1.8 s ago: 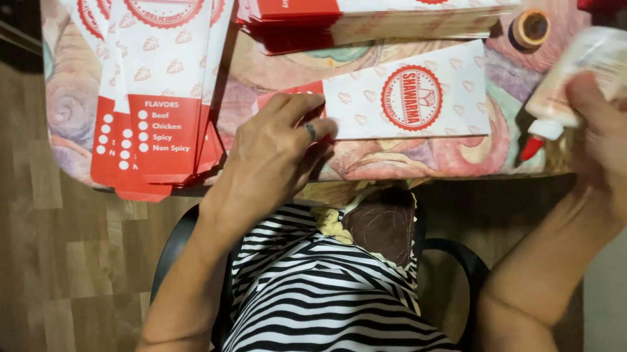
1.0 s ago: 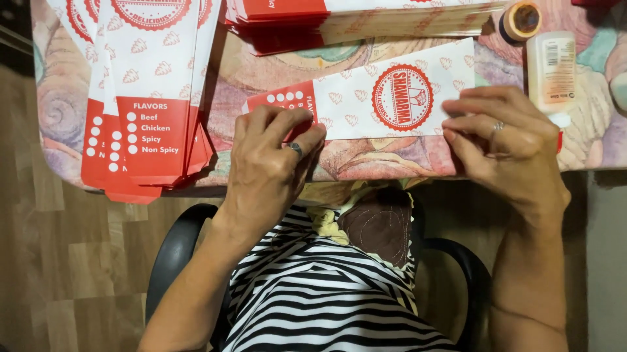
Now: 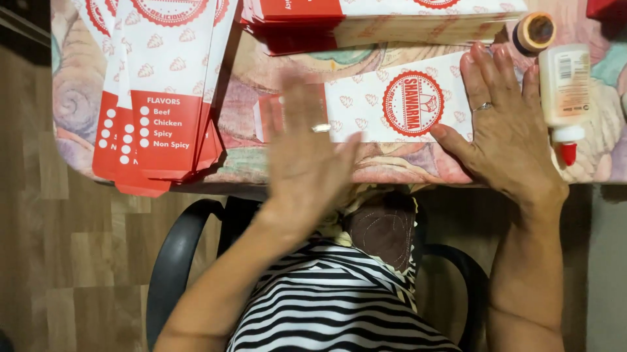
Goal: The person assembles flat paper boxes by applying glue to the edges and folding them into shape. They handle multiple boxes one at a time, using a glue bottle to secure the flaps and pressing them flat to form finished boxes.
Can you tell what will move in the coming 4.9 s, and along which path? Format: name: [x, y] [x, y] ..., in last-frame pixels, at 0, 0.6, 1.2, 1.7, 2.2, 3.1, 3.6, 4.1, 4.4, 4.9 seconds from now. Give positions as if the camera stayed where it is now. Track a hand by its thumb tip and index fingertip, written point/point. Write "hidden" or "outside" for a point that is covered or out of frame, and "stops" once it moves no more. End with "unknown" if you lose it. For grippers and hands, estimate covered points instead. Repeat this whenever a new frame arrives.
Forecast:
white glue bottle with red tip: [565, 95] [565, 95] [565, 95] [565, 95] [611, 117] [593, 139] [614, 137] outside [520, 131] [591, 138]
red and white shawarma paper box: [377, 108] [371, 138] [390, 70] [384, 6] stops
red and white shawarma paper box: [168, 70] [168, 70] [167, 91] [392, 107] [396, 108] [394, 105] [396, 102] [400, 109] [403, 99] [404, 100]
left hand: [366, 131]/[318, 76] [369, 177]/[373, 144] [144, 64]/[95, 26] [324, 139]/[339, 125] [325, 98]/[326, 100] [326, 92]/[324, 94] [324, 94]/[324, 97] [329, 92]/[329, 96] stops
right hand: [432, 131]/[466, 56] [464, 103]/[480, 58] [451, 92]/[434, 83] [539, 113]/[619, 68] [621, 126]/outside [587, 142]/outside unknown

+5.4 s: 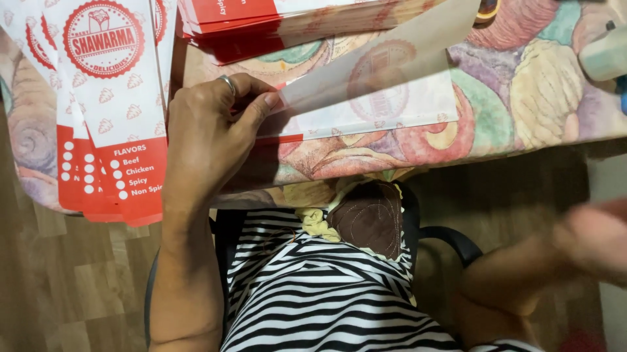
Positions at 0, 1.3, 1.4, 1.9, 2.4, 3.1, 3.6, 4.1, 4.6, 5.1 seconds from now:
white glue bottle with red tip: hidden [545, 106] [552, 109] [496, 110] [352, 119] [491, 87] [560, 89] [510, 82] stops
red and white shawarma paper box: [351, 96] [348, 95] [348, 96] [345, 93] [342, 84] [340, 89] [344, 104] [336, 101] stops
left hand: [275, 95]/[276, 98] [271, 94]/[275, 98] [273, 94]/[272, 97] [269, 93]/[271, 98] [264, 87]/[268, 101] [260, 88]/[268, 98] [293, 144]/[294, 121] [289, 136]/[288, 133] [294, 157]/[288, 134] [309, 164]/[284, 150]
right hand: [560, 194]/[567, 189] [530, 117]/[603, 79] [541, 112]/[597, 81] [486, 119]/[561, 89] [336, 136]/[385, 111] [515, 94]/[520, 69] [593, 75]/[582, 53] [404, 126]/[403, 116] [314, 143]/[303, 93] [388, 120]/[409, 41]

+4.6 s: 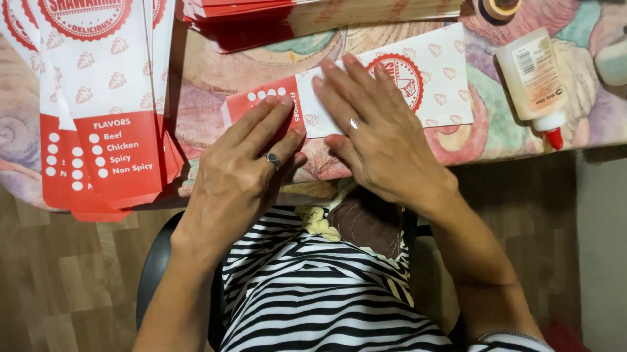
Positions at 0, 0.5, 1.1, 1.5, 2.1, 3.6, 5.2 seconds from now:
white glue bottle with red tip: [533, 82] [533, 82] [533, 82] [533, 82] [533, 82] [581, 107] [299, 130]
red and white shawarma paper box: [355, 94] [352, 95] [353, 95] [340, 148] [357, 101] outside outside
red and white shawarma paper box: [103, 80] [103, 80] [103, 80] [103, 80] [113, 87] [362, 93] [363, 76]
left hand: [304, 152]/[299, 128] [322, 161]/[294, 145] [382, 177]/[310, 75] [265, 176]/[264, 144] [177, 127]/[182, 111] [290, 90]/[279, 100] [282, 77]/[282, 87]
right hand: [323, 137]/[314, 84] [400, 116]/[426, 34] [399, 125]/[430, 35] outside [385, 133]/[390, 107] [567, 110]/[619, 76] [310, 134]/[336, 108]

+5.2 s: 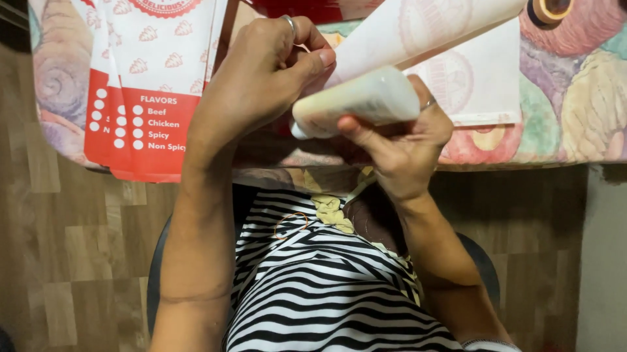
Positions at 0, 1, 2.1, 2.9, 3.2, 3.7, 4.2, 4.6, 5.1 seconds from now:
white glue bottle with red tip: [355, 103] [591, 82] [591, 82] [591, 82] [591, 82] [591, 82] [608, 88] [589, 130] [598, 117]
red and white shawarma paper box: [407, 64] [397, 84] [392, 92] [393, 94] [377, 117] [397, 86] hidden hidden hidden
red and white shawarma paper box: [162, 61] [162, 61] [162, 61] [162, 61] [162, 61] [157, 64] [402, 89] [404, 86] [417, 83]
left hand: [327, 56]/[324, 67] [349, 121]/[355, 103] [354, 130]/[363, 108] [380, 166]/[391, 98] [292, 143]/[298, 109] [142, 60]/[108, 58] [346, 120]/[345, 107] [330, 103]/[321, 99] [337, 65]/[309, 86]
right hand: [349, 116]/[376, 93] [343, 195]/[368, 103] [419, 100]/[476, 26] [482, 56]/[515, 1] [444, 5]/outside [446, 111]/[449, 83] [573, 98]/[601, 79] [589, 138]/outside [583, 121]/outside

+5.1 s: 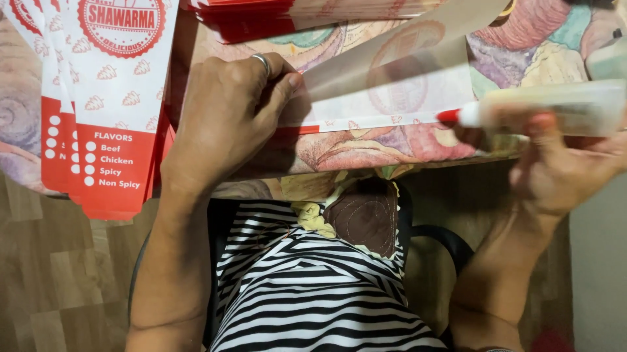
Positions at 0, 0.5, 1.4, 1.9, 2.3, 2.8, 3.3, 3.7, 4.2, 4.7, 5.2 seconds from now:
white glue bottle with red tip: [544, 110] [542, 108] [394, 81] [540, 75] stops
red and white shawarma paper box: [372, 88] [369, 85] [363, 61] [361, 89] [364, 86] [363, 90] [358, 92] [358, 92] [350, 137] outside hidden
red and white shawarma paper box: [118, 88] [118, 88] [118, 88] [118, 88] [118, 88] [118, 88] [118, 88] [118, 88] [118, 88] [86, 64] [349, 92]
left hand: [294, 77]/[269, 99] [293, 73]/[269, 97] [288, 60]/[246, 89] [309, 107]/[297, 113] [332, 115]/[316, 83] [330, 123]/[317, 84] [347, 134]/[340, 81] [344, 142]/[265, 66] [320, 149]/[364, 116] [38, 73]/outside [295, 124]/[283, 116]
right hand: [537, 113]/[603, 85] [534, 112]/[587, 88] [416, 101]/[426, 100] [556, 51]/[588, 28] [328, 164]/[351, 81] [362, 160]/[343, 91] [395, 104]/[431, 26] [391, 105]/[434, 24] [446, 37]/outside [389, 0]/outside [530, 79]/[568, 46]

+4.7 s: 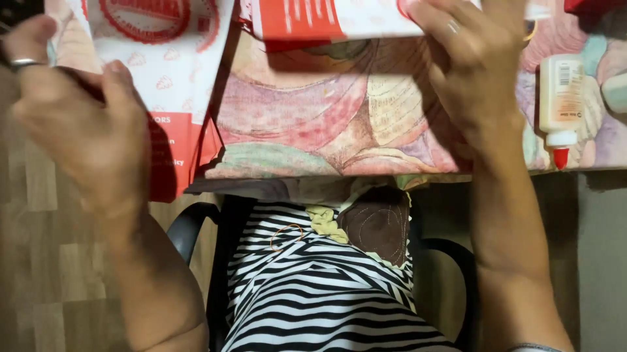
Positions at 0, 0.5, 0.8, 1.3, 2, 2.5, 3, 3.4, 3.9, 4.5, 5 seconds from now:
white glue bottle with red tip: [560, 103] [561, 96] [611, 109] [539, 109] [529, 111] [568, 116] [576, 121] [464, 117] [347, 118] [569, 93] [540, 91]
red and white shawarma paper box: [147, 64] [380, 103] [379, 102] [388, 97] [388, 96] [389, 94] [391, 96] [393, 86] [395, 73] [382, 101] [380, 98]
left hand: [104, 70]/[52, 27] [330, 129]/[321, 121] [329, 130]/[326, 128] [324, 91]/[315, 93] [322, 91]/[316, 93] [322, 88]/[315, 94] [323, 86]/[308, 97] [319, 85]/[314, 93] [312, 83]/[313, 91] [332, 127]/[327, 130] [331, 129]/[329, 127]
right hand: [423, 21]/[410, 12] [549, 100]/[587, 72] [595, 124]/[595, 115] [537, 128]/[580, 76] [518, 111]/[577, 92] [565, 112]/[611, 88] [596, 115]/[617, 89] [464, 121]/[502, 116] [343, 123]/[380, 101] [588, 72]/[602, 60] [448, 124]/[453, 117]

